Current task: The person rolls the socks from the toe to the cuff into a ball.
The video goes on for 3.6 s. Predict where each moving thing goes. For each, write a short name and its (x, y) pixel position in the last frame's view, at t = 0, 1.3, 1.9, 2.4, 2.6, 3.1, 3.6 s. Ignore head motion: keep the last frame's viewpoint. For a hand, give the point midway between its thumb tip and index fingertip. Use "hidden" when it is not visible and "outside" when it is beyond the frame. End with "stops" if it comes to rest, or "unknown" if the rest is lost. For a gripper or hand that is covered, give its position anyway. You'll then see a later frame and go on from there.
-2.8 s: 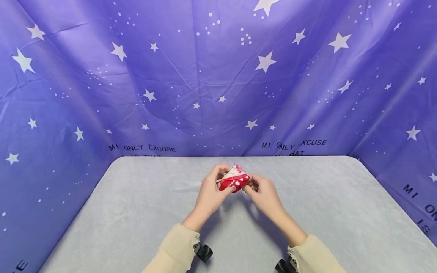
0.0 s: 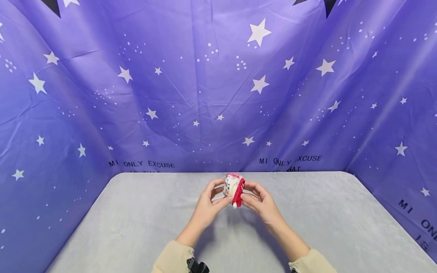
right hand: (245, 192) (247, 198) (244, 204) (244, 203) (243, 198) (242, 201) (244, 198)

